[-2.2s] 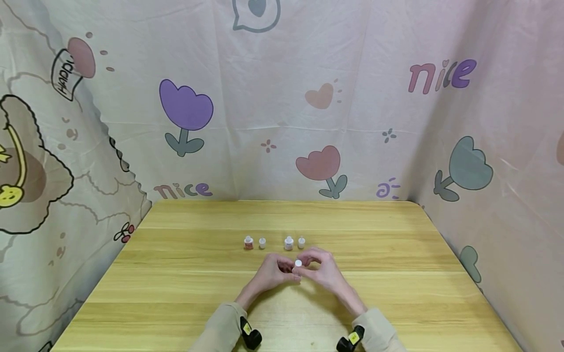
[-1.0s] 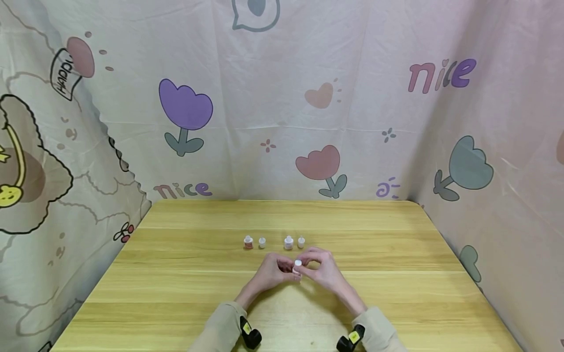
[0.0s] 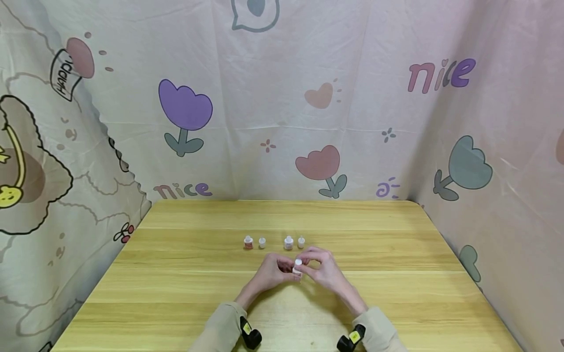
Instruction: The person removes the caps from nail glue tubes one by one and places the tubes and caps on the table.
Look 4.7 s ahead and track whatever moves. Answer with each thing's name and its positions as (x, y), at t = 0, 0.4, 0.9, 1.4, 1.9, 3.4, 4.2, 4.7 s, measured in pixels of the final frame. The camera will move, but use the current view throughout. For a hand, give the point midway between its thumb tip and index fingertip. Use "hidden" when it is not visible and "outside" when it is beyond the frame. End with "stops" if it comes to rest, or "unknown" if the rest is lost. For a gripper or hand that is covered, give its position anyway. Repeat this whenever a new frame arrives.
white cap with brush: (298, 263) (299, 262) (301, 260) (307, 254) (315, 248) (321, 244) (326, 244) (331, 243)
right hand: (290, 269) (291, 267) (294, 264) (302, 255) (313, 249) (320, 248) (320, 246) (323, 245)

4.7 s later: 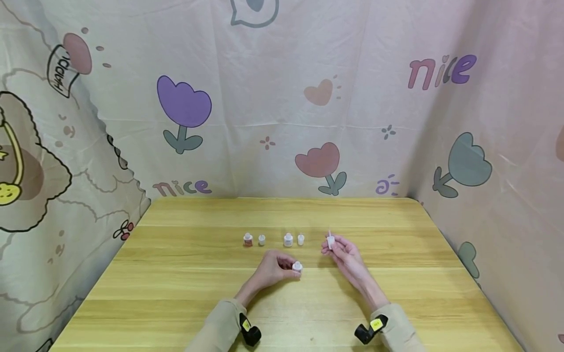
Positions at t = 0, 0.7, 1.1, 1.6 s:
small pale pink nail glue bottle: (297, 268) (315, 253) (321, 249) (324, 245)
left hand: (295, 275) (313, 258) (318, 253) (323, 248)

